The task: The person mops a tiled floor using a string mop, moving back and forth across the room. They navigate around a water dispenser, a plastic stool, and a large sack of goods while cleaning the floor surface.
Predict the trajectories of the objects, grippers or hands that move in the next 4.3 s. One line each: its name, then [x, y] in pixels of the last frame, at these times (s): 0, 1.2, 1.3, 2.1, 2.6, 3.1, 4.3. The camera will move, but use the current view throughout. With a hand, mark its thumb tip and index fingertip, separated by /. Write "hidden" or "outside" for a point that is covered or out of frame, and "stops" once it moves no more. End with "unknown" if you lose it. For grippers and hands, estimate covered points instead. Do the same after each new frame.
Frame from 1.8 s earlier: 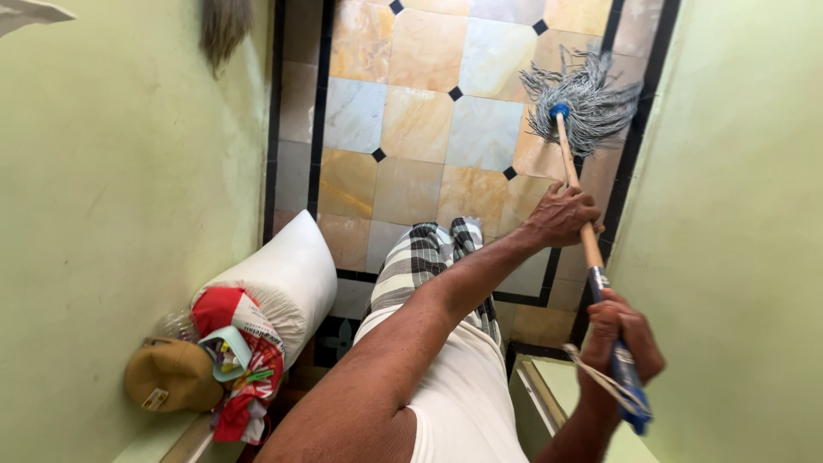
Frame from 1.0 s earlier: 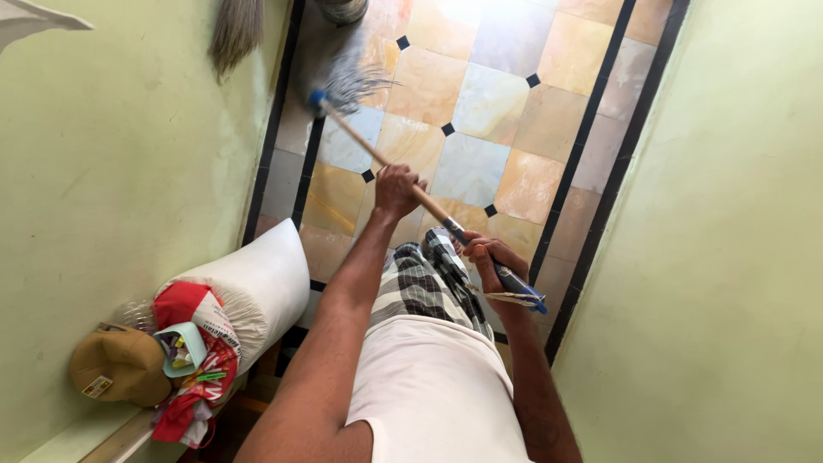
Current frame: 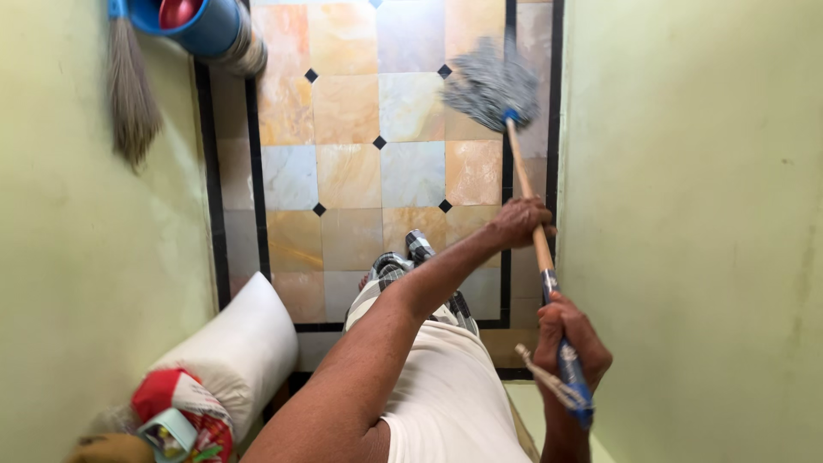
string mop with wooden handle: [525, 184] [313, 169] [305, 184] [512, 222] [424, 239] [274, 270] [479, 326]
left hand: [554, 229]/[540, 230] [378, 185]/[364, 195] [379, 198]/[359, 208] [566, 255]/[555, 256] [498, 257]/[491, 259] [349, 250]/[345, 260] [558, 344]/[535, 343]
right hand: [553, 305]/[548, 312] [428, 208]/[425, 220] [425, 207]/[420, 219] [565, 332]/[560, 350] [586, 342]/[577, 366] [391, 288]/[384, 306] outside

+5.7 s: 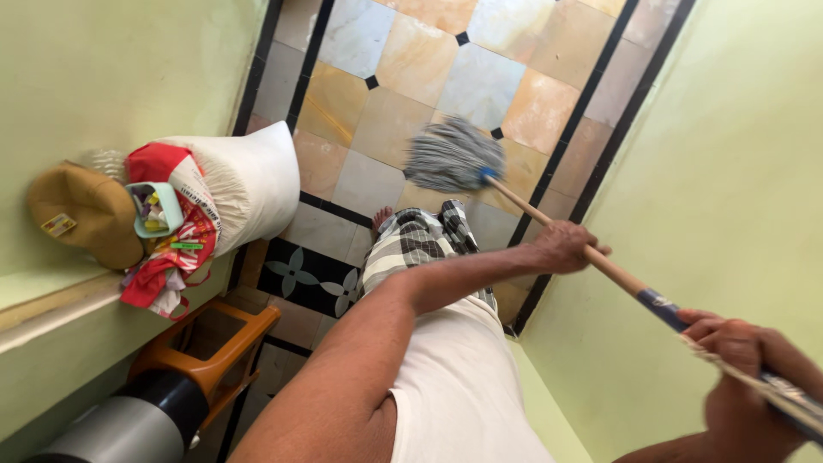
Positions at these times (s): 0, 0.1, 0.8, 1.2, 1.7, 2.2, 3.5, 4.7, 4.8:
string mop with wooden handle: [535, 215] [548, 229] [423, 177] [345, 92] [306, 200] [359, 127] [470, 111] [591, 213] [610, 199]
left hand: [606, 254]/[585, 258] [610, 275]/[591, 273] [486, 236]/[470, 234] [410, 124]/[399, 125] [405, 210]/[389, 225] [452, 152]/[436, 164] [520, 159]/[510, 162] [604, 274]/[593, 270] [594, 249]/[590, 238]
right hand: [735, 323]/[708, 341] [684, 324]/[665, 332] [471, 316]/[468, 332] [378, 202]/[376, 210] [403, 237]/[396, 269] [465, 205]/[455, 229] [557, 233]/[547, 237] [657, 365]/[636, 366] [611, 330]/[604, 327]

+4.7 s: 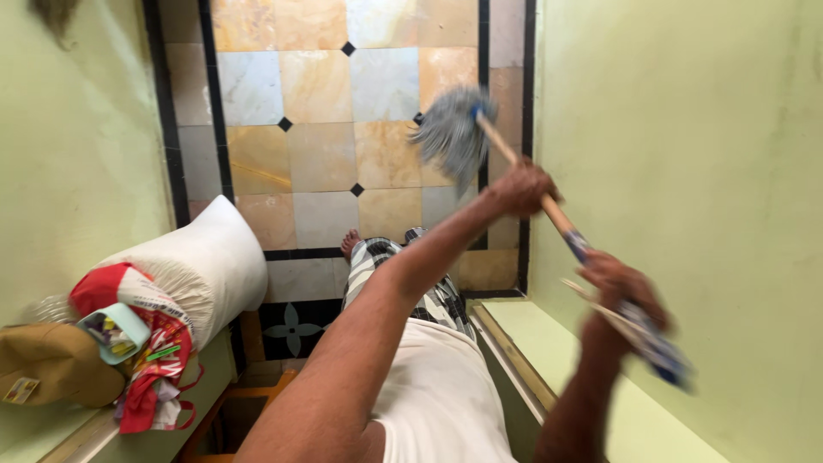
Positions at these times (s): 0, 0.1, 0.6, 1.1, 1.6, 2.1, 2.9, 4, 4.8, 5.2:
string mop with wooden handle: [507, 152] [520, 131] [542, 205] [421, 216] [233, 199] [290, 189] [382, 154] [317, 203] [433, 263] [353, 257]
left hand: [554, 201]/[544, 202] [540, 183]/[532, 174] [571, 259]/[565, 253] [505, 230]/[491, 237] [311, 184]/[319, 188] [376, 175]/[381, 183] [468, 172]/[461, 173] [414, 181]/[408, 190] [514, 273]/[496, 273] [433, 251]/[414, 257]
right hand: [607, 266]/[592, 276] [558, 253]/[553, 253] [616, 323]/[605, 331] [622, 275]/[604, 305] [364, 202]/[354, 211] [435, 231]/[426, 223] [408, 218]/[425, 249] [437, 260]/[437, 263] [580, 359]/[567, 376] [534, 311]/[525, 329]

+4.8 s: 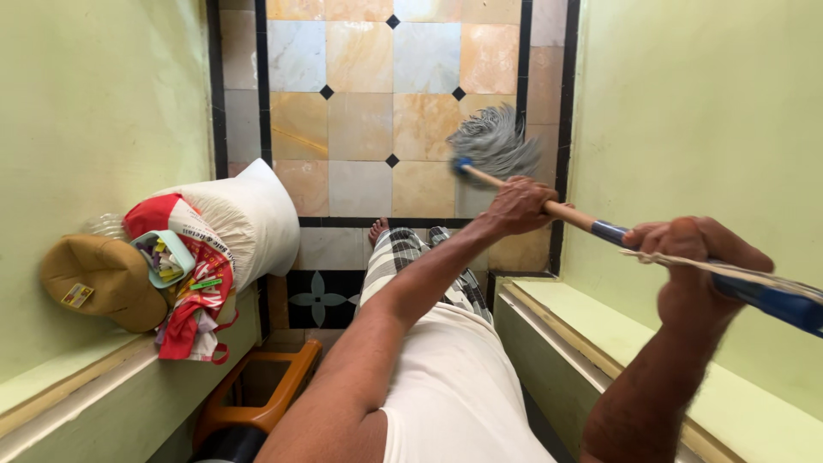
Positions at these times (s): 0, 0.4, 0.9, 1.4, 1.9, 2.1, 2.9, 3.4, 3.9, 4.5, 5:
string mop with wooden handle: [492, 181] [407, 182] [442, 194] [570, 202] [464, 219] [406, 224] [322, 143] [321, 118] [303, 28] [308, 175] [307, 32]
left hand: [566, 212]/[546, 215] [480, 194]/[459, 203] [507, 202]/[495, 213] [622, 230]/[603, 235] [536, 234]/[517, 244] [475, 222]/[461, 240] [403, 126]/[401, 148] [400, 96]/[399, 122] [371, 54]/[360, 57] [386, 128]/[385, 153] [390, 47]/[380, 57]
right hand: [676, 218]/[655, 249] [609, 205]/[597, 227] [649, 228]/[636, 248] [657, 249]/[644, 266] [660, 290]/[644, 305] [588, 252]/[578, 276] [477, 23]/[468, 61] outside/[468, 25] [354, 76]/[371, 98] outside [344, 74]/[363, 95]

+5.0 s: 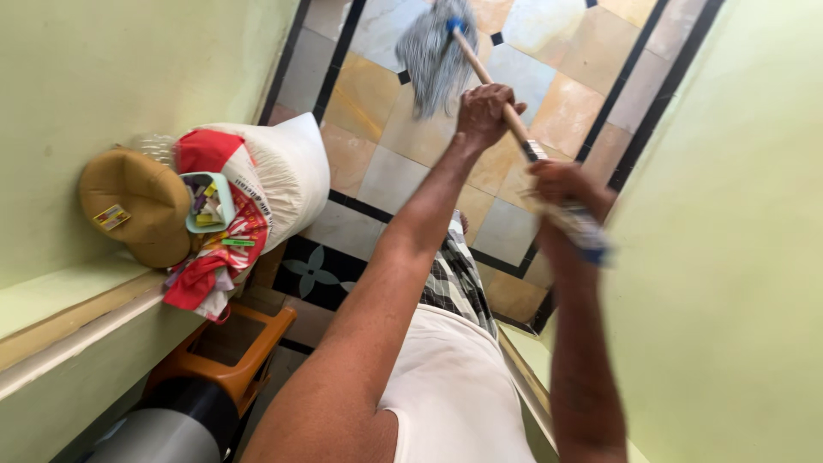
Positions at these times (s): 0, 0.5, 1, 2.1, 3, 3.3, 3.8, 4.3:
string mop with wooden handle: [481, 72] [458, 181] [495, 162] [525, 258] [579, 261] [581, 313] [656, 236] [642, 331]
left hand: [528, 104]/[512, 106] [524, 202]/[504, 208] [569, 179]/[549, 186] [586, 275]/[566, 279] [590, 296]/[565, 293] [599, 346]/[574, 345] [621, 259]/[626, 244] [632, 377]/[622, 367]
right hand: [547, 172]/[543, 189] [674, 232]/[647, 256] [745, 224]/[716, 260] outside/[779, 369] [717, 436]/[685, 443] outside [680, 366]/[668, 372] outside

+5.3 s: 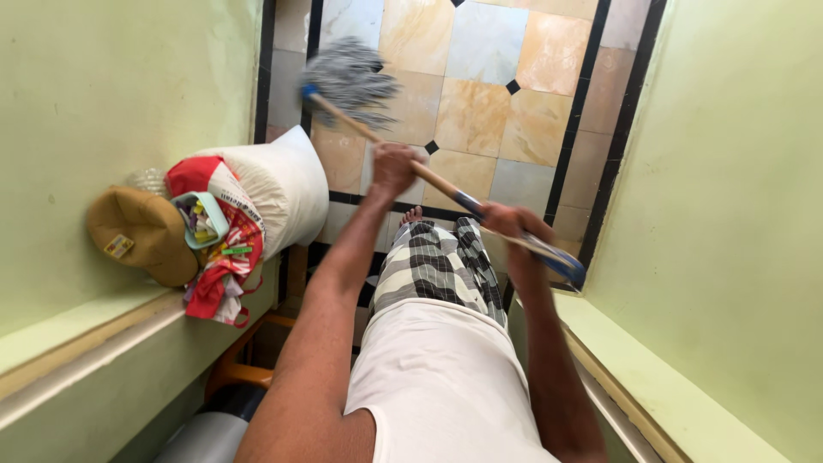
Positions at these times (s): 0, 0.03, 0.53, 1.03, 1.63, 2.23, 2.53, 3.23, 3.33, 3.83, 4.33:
string mop with wooden handle: [369, 134] [359, 132] [487, 105] [571, 104] [342, 95] [477, 180] [527, 225] [412, 219] [415, 230] [568, 286] [554, 333]
left hand: [424, 159]/[415, 167] [414, 155]/[404, 163] [543, 147]/[537, 153] [614, 173]/[600, 173] [413, 116]/[403, 127] [558, 208]/[544, 213] [586, 270]/[574, 267] [481, 232]/[470, 240] [483, 239]/[473, 246] [624, 305]/[616, 304] [600, 362]/[594, 355]
right hand: [504, 214]/[497, 228] [493, 206]/[485, 220] [644, 219]/[626, 242] [668, 220]/[648, 241] [454, 169]/[452, 187] [642, 283]/[627, 300] [594, 318]/[586, 334] [596, 309]/[582, 327] [610, 317]/[591, 329] outside outside

